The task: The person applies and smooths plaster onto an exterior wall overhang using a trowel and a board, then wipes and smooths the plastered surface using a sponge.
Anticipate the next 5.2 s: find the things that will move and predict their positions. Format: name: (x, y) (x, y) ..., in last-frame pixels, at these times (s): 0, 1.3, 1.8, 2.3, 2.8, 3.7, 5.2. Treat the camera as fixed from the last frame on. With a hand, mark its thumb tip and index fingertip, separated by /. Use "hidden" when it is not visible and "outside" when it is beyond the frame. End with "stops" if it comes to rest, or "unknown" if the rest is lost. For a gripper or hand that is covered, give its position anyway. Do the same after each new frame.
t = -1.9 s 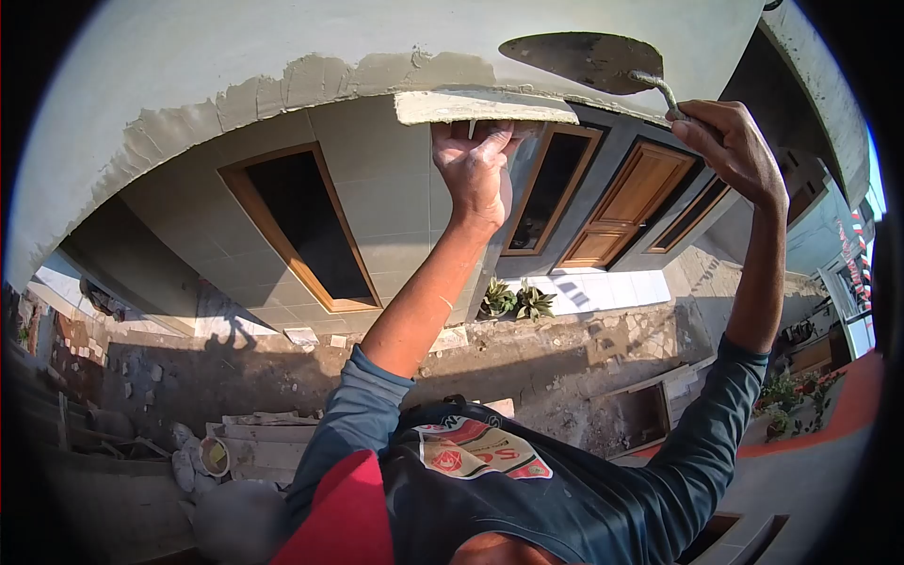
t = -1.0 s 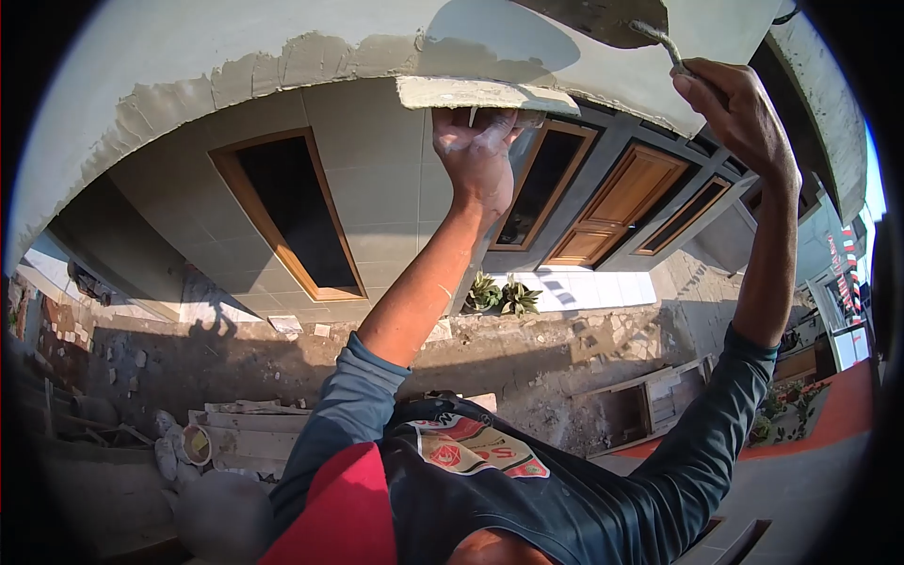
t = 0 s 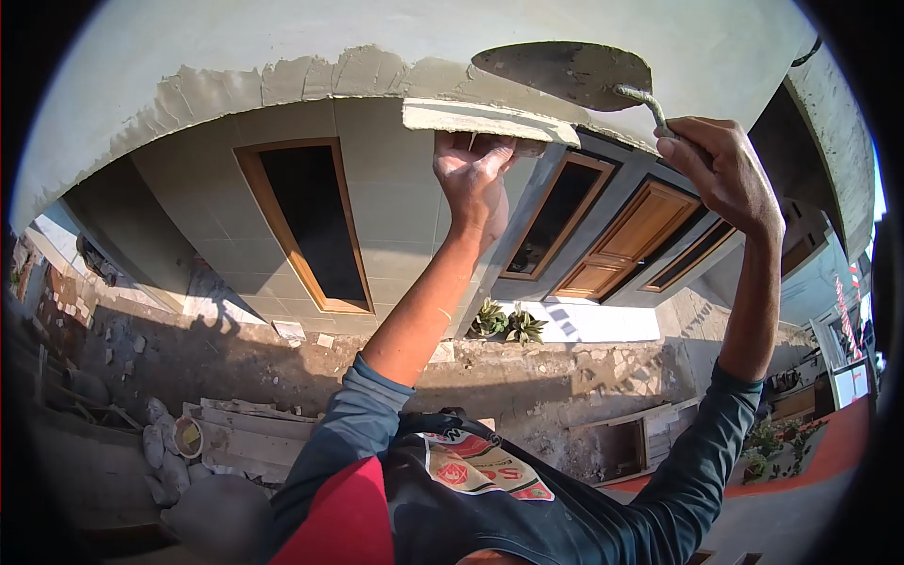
pointed metal trowel: (586, 75) outside outside (360, 60) (382, 47) (531, 58) (701, 206)
rectangular plastering board (float): (489, 121) (417, 114) (498, 123) (341, 113) (343, 111) (479, 121) (545, 221)
left hand: (510, 138)/(475, 103) (439, 123)/(406, 96) (512, 141)/(480, 98) (361, 119)/(331, 99) (366, 116)/(333, 95) (503, 129)/(468, 97) (547, 246)/(541, 212)
right hand: (667, 133)/(670, 130) (607, 60)/(616, 66) (552, 33)/(567, 40) (448, 74)/(479, 82) (474, 65)/(497, 69) (614, 111)/(623, 104) (691, 260)/(672, 255)

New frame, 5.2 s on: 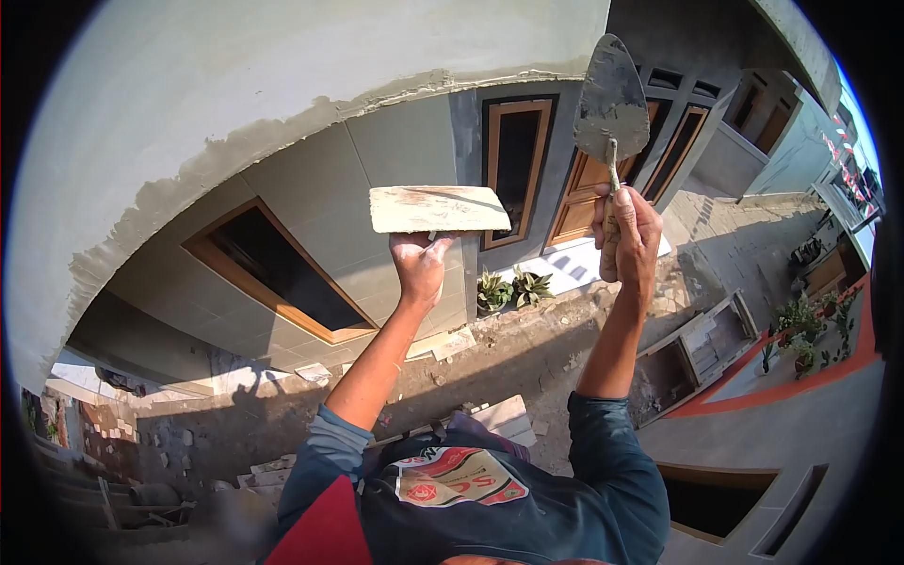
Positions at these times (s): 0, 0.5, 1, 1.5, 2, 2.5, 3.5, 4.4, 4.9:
pointed metal trowel: (612, 113) (561, 77) (567, 103) (586, 103) (582, 64) (546, 19) (435, 123) (475, 68) (488, 55)
rectangular plastering board (float): (438, 209) (232, 387) (199, 452) (201, 459) (214, 443) (220, 437) (317, 275) (379, 135) (380, 132)
left hand: (452, 234)/(429, 202) (242, 389)/(224, 384) (204, 450)/(196, 447) (204, 457)/(200, 453) (217, 444)/(210, 437) (227, 440)/(218, 432) (321, 300)/(298, 259) (409, 147)/(382, 122) (406, 137)/(367, 114)
right hand: (623, 187)/(598, 188) (586, 145)/(570, 162) (597, 168)/(582, 182) (615, 168)/(603, 181) (616, 141)/(604, 151) (582, 91)/(566, 101) (472, 195)/(473, 214) (576, 133)/(585, 111) (587, 113)/(597, 93)

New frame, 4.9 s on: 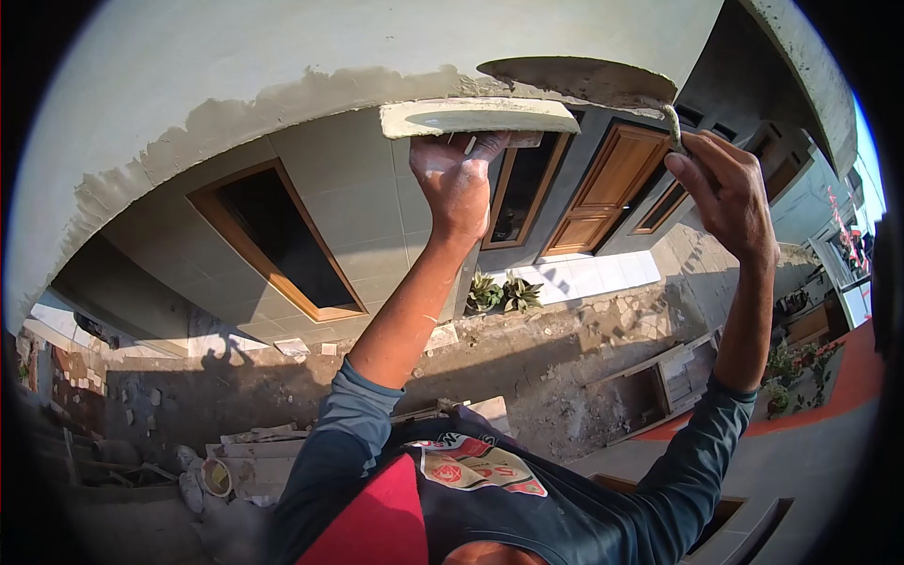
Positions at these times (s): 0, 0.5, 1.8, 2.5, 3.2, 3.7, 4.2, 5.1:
pointed metal trowel: (600, 82) (555, 65) (551, 73) (637, 89) (708, 82) (719, 87) (699, 84) (692, 90)
rectangular plastering board (float): (479, 119) (481, 117) (497, 114) (543, 116) (599, 120) stops
left hand: (503, 130)/(469, 98) (504, 132)/(473, 98) (513, 143)/(483, 103) (572, 131)/(534, 96) (622, 135)/(600, 107) (619, 140)/(595, 106) (622, 135)/(596, 99) (624, 134)/(603, 100)
right hand: (673, 157)/(677, 141) (646, 119)/(654, 110) (638, 118)/(645, 113) (701, 135)/(703, 123) (741, 138)/(744, 127) (758, 133)/(757, 121) (742, 140)/(744, 137) (739, 138)/(739, 128)

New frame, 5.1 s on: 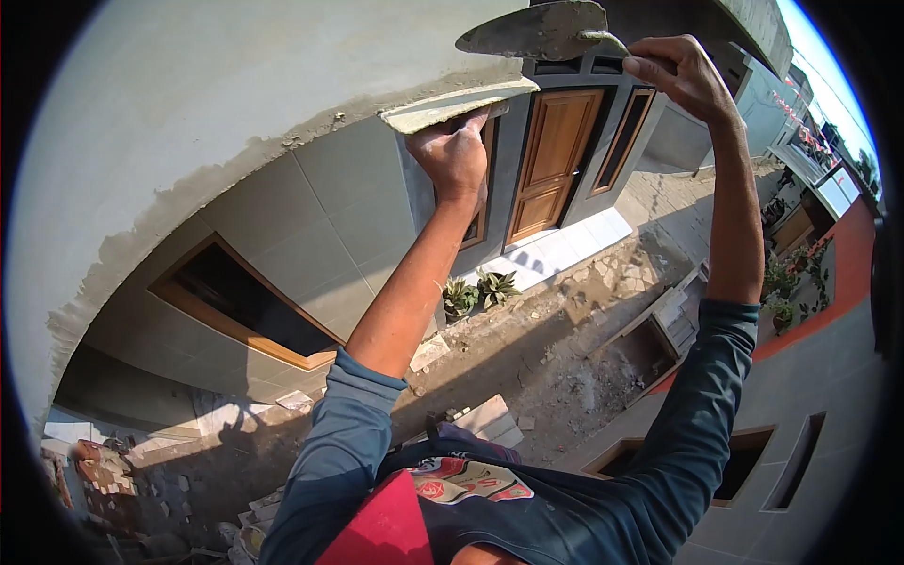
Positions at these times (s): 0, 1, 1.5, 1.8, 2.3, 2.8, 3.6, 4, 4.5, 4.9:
pointed metal trowel: (554, 31) (503, 80) (291, 199) (417, 167) (338, 178) (221, 244) (306, 341) (291, 394) (265, 386) (279, 389)
rectangular plastering board (float): (458, 105) (234, 243) (279, 387) (269, 376) (272, 365) (261, 370) (202, 385) (217, 386) (209, 369) (206, 378)
left hand: (488, 110)/(453, 83) (247, 254)/(216, 236) (286, 395)/(269, 380) (276, 393)/(256, 367) (276, 384)/(263, 356) (266, 394)/(256, 359) (189, 402)/(193, 375) (203, 404)/(210, 373) (218, 378)/(202, 363) (204, 391)/(197, 366)
right hand: (624, 62)/(626, 52) (555, 155)/(548, 164) (323, 258)/(320, 283) (439, 228)/(410, 249) (369, 236)/(371, 257) (262, 293)/(275, 318) (340, 389)/(340, 372) (336, 388)/(344, 413) (311, 429)/(316, 424) (326, 407)/(329, 425)

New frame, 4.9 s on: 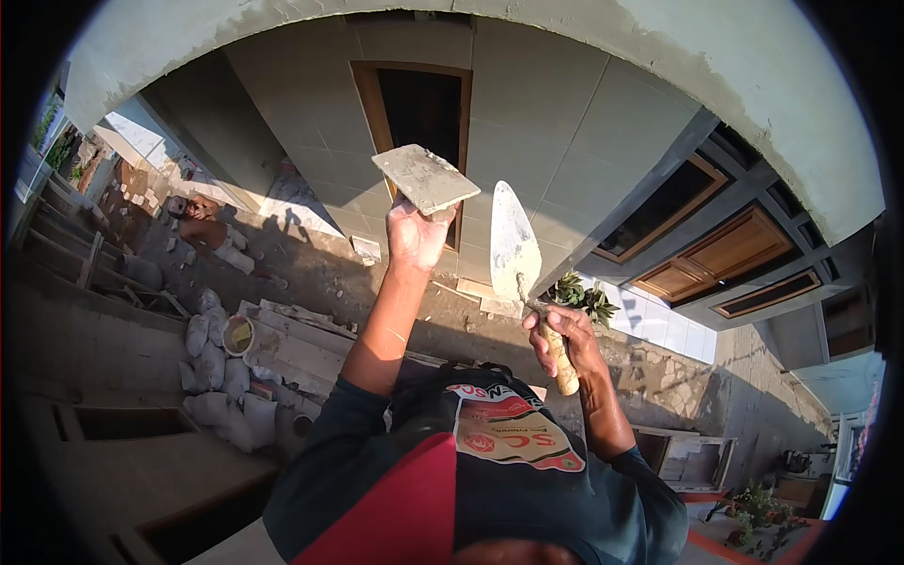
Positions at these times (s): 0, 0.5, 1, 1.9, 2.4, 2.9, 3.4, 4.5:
pointed metal trowel: (514, 254) (493, 286) (475, 269) (531, 253) (592, 288) (705, 282) (794, 268) (757, 215)
rectangular plastering board (float): (425, 178) (412, 221) (405, 214) (471, 235) (527, 203) (573, 249) (603, 241) (579, 242)
left hand: (412, 187)/(424, 160) (392, 224)/(410, 207) (390, 217)/(400, 201) (431, 239)/(467, 222) (494, 211)/(521, 195) (532, 263)/(569, 232) (590, 260)/(606, 231) (564, 265)/(579, 225)
right hand: (554, 308)/(529, 321) (546, 310)/(532, 336) (514, 321)/(521, 306) (580, 296)/(557, 317) (618, 331)/(628, 315) (691, 329)/(708, 317) (771, 311)/(757, 294) (746, 273)/(721, 267)

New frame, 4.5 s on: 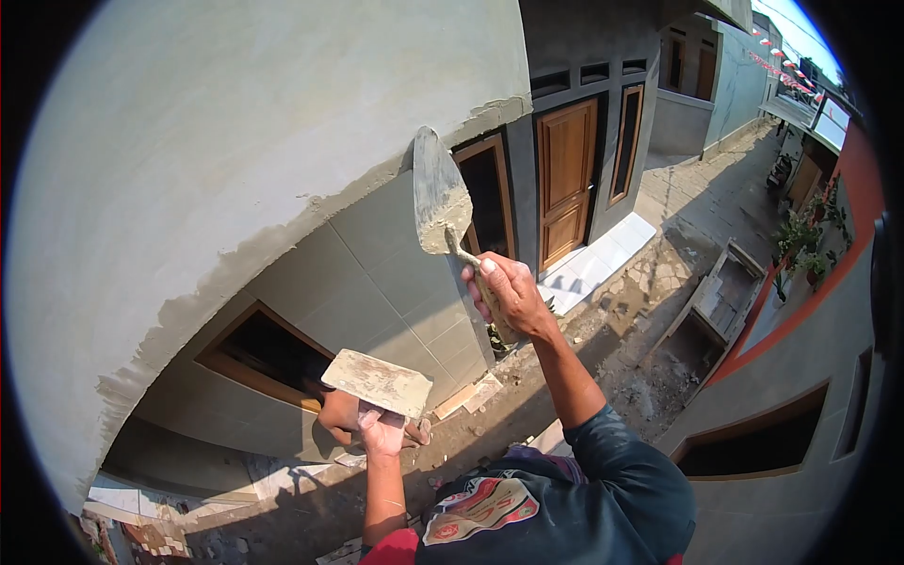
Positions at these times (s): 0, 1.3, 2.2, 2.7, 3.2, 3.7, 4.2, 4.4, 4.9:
pointed metal trowel: (442, 205) (459, 197) (500, 160) (585, 163) (480, 130) (440, 125) (422, 102) (334, 179) (324, 142)
rectangular plastering board (float): (377, 383) (400, 314) (386, 318) (421, 181) (412, 182) (412, 180) (317, 239) (309, 244) (244, 295)
left hand: (380, 411)/(369, 369) (404, 338)/(396, 299) (398, 339)/(381, 304) (437, 190)/(397, 162) (425, 186)/(386, 165) (429, 185)/(385, 165) (326, 241)/(299, 221) (325, 251)/(295, 232) (253, 295)/(226, 278)
right hand: (486, 257)/(470, 277) (503, 256)/(486, 275) (528, 215)/(514, 230) (616, 239)/(594, 243) (575, 132)/(577, 119) (529, 108)/(529, 94) (524, 116)/(524, 97) (435, 166)/(446, 149) (420, 147)/(430, 126)

